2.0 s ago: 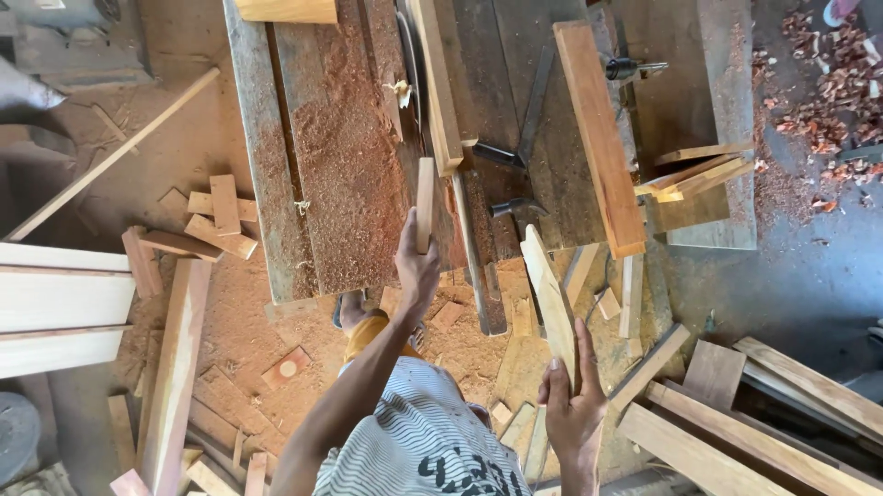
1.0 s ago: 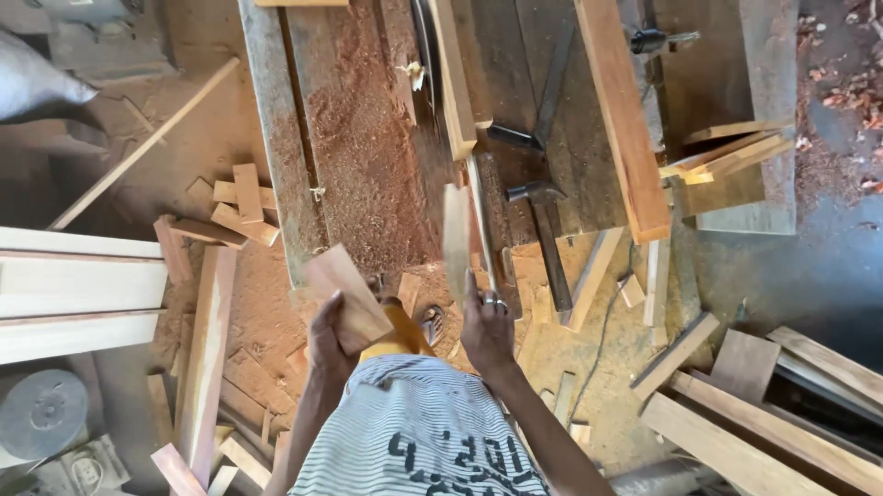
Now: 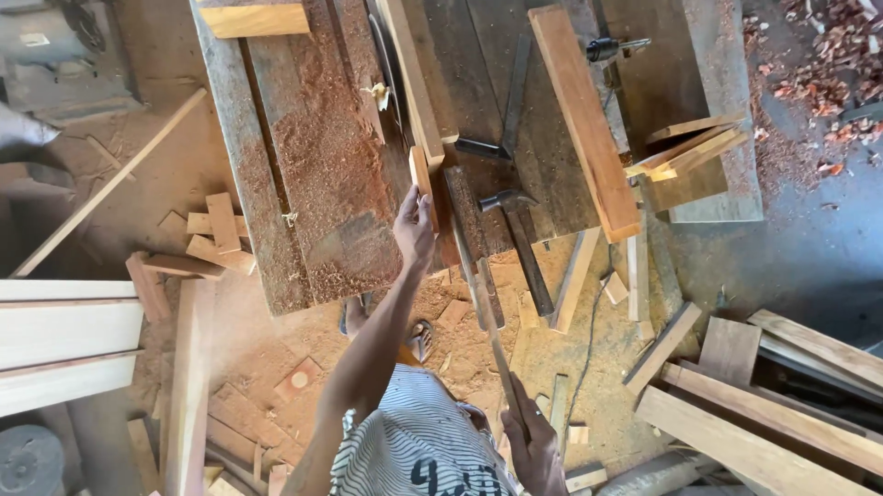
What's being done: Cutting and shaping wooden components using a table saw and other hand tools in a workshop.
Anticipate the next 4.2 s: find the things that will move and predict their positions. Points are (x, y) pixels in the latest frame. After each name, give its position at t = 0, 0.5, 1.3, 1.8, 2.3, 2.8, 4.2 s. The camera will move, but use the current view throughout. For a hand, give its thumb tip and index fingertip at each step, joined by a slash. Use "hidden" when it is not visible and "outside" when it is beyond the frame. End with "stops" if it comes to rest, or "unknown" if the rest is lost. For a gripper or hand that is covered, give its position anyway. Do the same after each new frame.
curved pale wooden push stick: (502, 365) (478, 304) (459, 270) (451, 257) (448, 249) (440, 235) (433, 217)
small reddish wooden block: (422, 186) (427, 186) (417, 176) (414, 170) (410, 162) (399, 145) (391, 136)
left hand: (425, 199)/(415, 188) (427, 193)/(422, 181) (426, 184)/(416, 172) (423, 180)/(413, 170) (422, 172)/(415, 166) (417, 169)/(415, 165) (404, 162)/(404, 157)
right hand: (505, 417)/(515, 380) (493, 355)/(495, 321) (471, 314)/(474, 291) (466, 301)/(470, 280) (462, 287)/(467, 267) (453, 269)/(447, 280) (447, 238)/(440, 250)

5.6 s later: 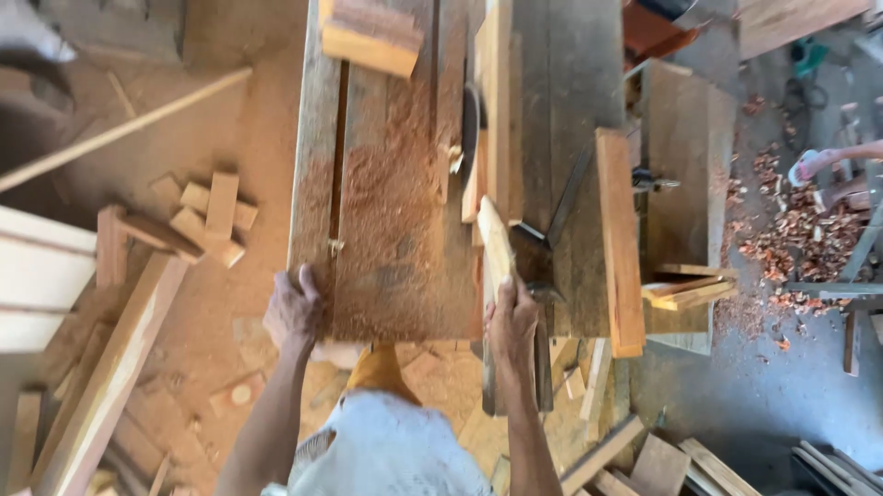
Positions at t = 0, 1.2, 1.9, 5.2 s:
curved pale wooden push stick: (497, 252) (495, 233) (498, 224) hidden
small reddish wooden block: (476, 176) (474, 158) (475, 150) hidden
small reddish wooden block: (370, 50) (370, 50) (370, 50) (407, 199)
left hand: (305, 266)/(291, 283) (304, 270)/(289, 287) (306, 270)/(292, 288) (394, 213)/(399, 184)
right hand: (509, 275)/(501, 264) (505, 259)/(500, 254) (509, 249)/(499, 249) unknown

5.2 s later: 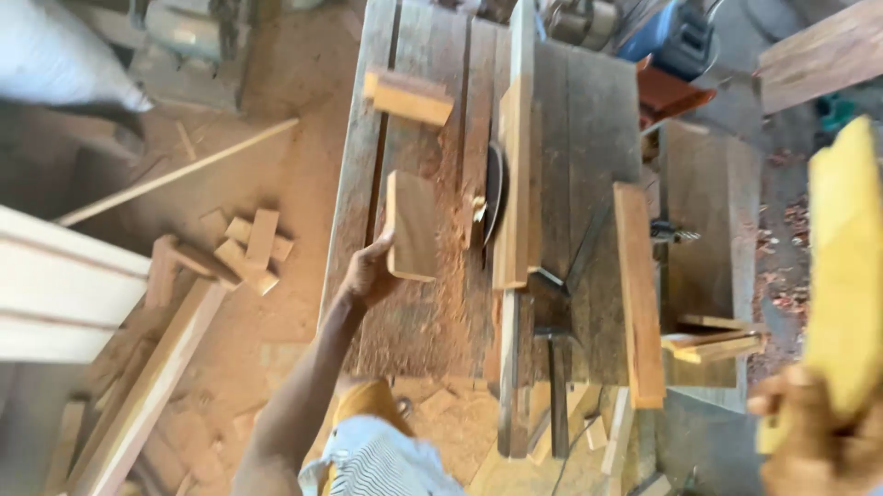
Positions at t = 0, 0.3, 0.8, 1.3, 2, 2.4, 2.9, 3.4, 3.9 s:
curved pale wooden push stick: hidden (626, 395) (540, 442) (511, 401) (508, 371) (510, 360) (508, 355) (508, 337) (509, 326)
small reddish wooden block: (411, 226) (460, 304) (495, 304) (503, 301) (501, 284) (502, 275) (499, 271) (495, 252) (497, 243)
left hand: (397, 236)/(407, 214) (466, 317)/(444, 281) (490, 308)/(483, 290) (492, 298)/(482, 280) (491, 287)/(484, 273) (494, 277)/(487, 264) (495, 270)/(489, 261) (491, 262)/(487, 258) (494, 255)/(489, 251)

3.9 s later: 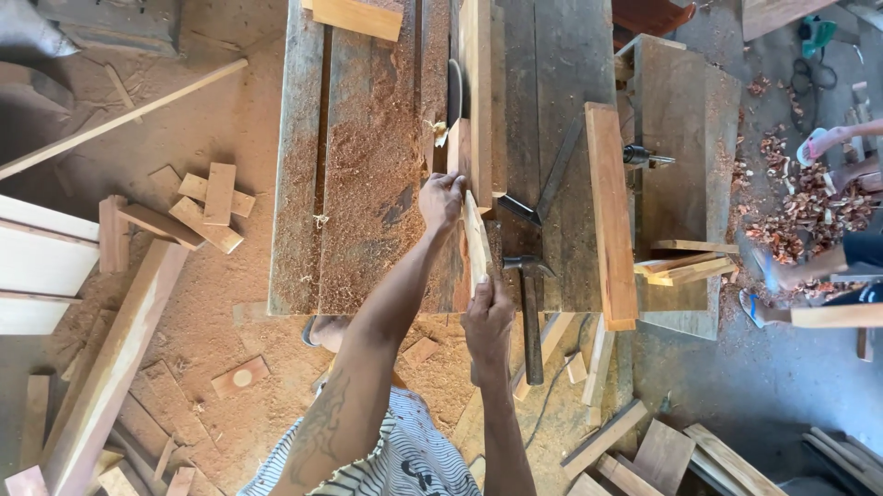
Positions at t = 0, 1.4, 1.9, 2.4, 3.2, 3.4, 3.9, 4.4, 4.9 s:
curved pale wooden push stick: (477, 245) (480, 220) (484, 209) (487, 202) (481, 185) (472, 184) (470, 163) (470, 147) (492, 80)
small reddish wooden block: (459, 156) (456, 145) (459, 137) (461, 133) (425, 105) (415, 101) (406, 76) (405, 64) (416, 49)
left hand: (462, 177)/(457, 174) (286, 252)/(285, 256) (287, 250)/(288, 257) (292, 250)/(290, 255) (294, 252)/(281, 252) (290, 252)/(278, 247) (288, 249)/(277, 244) stops
right hand: (485, 280)/(470, 288) (491, 249)/(490, 240) (494, 239)/(492, 231) (496, 229)/(492, 222) (492, 207)/(488, 206) (484, 200)/(478, 198) (480, 180)/(477, 184) (482, 159)/(474, 167) (505, 62)/(500, 81)

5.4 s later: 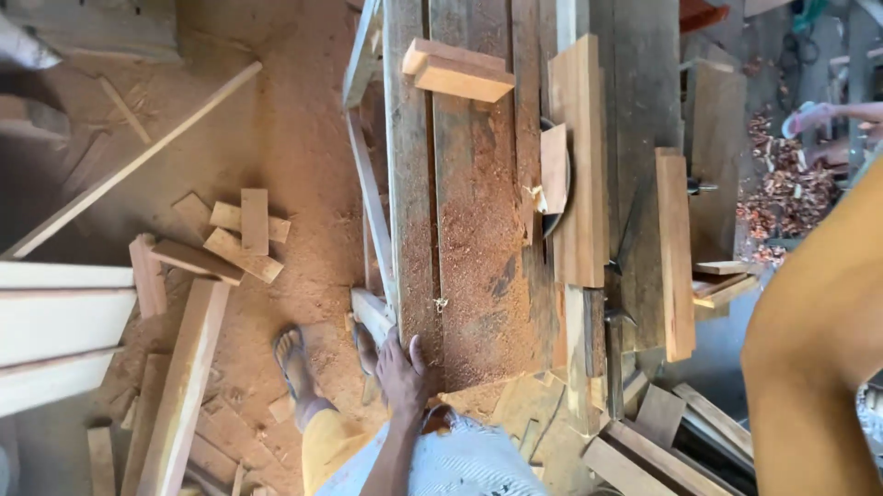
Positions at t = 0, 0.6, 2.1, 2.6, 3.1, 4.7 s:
curved pale wooden push stick: (631, 155) (639, 148) (821, 121) (528, 316) (364, 376) (767, 284)
left hand: (415, 343)/(394, 330) (415, 345)/(395, 332) (417, 349)/(396, 336) (345, 359)/(350, 351) (181, 419)/(189, 414) (204, 350)/(215, 357)

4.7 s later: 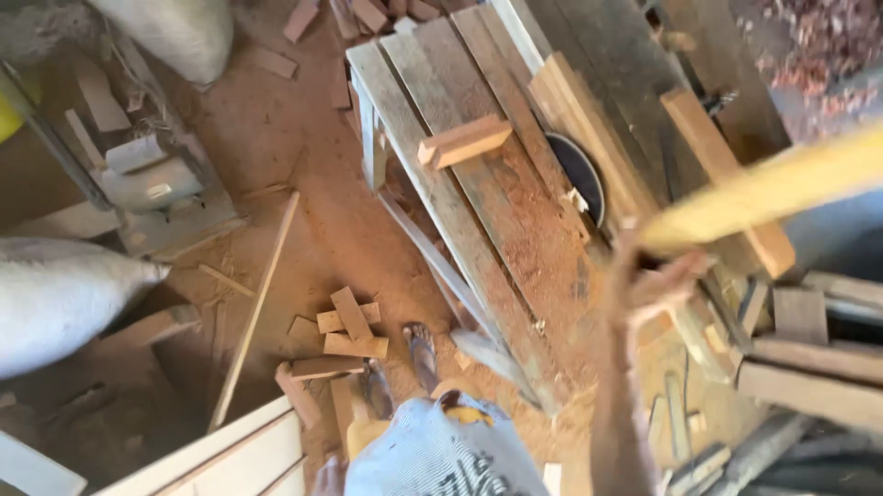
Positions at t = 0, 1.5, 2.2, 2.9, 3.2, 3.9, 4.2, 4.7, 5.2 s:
curved pale wooden push stick: (773, 190) (667, 413) (699, 385) (774, 356) (743, 333) (726, 323) (727, 319) (722, 310) (718, 301)
small reddish wooden block: (472, 145) (501, 194) (605, 286) (640, 253) (675, 260) (664, 254) (663, 253) (659, 245) (655, 246)
left hand: (338, 452)/(348, 454) (498, 230)/(482, 196) (616, 291)/(585, 268) (642, 255)/(625, 244) (642, 251)/(627, 243) (642, 248)/(628, 242) (639, 244)/(626, 239) (637, 237)/(630, 235) (630, 247)/(619, 240)
right hand: (626, 219)/(660, 235) (650, 465)/(668, 458) (707, 432)/(711, 413) (816, 409)/(799, 378) (790, 378)/(768, 354) (764, 364)/(744, 344) (763, 357)/(743, 355) (756, 345)/(736, 343) (747, 328)/(737, 342)

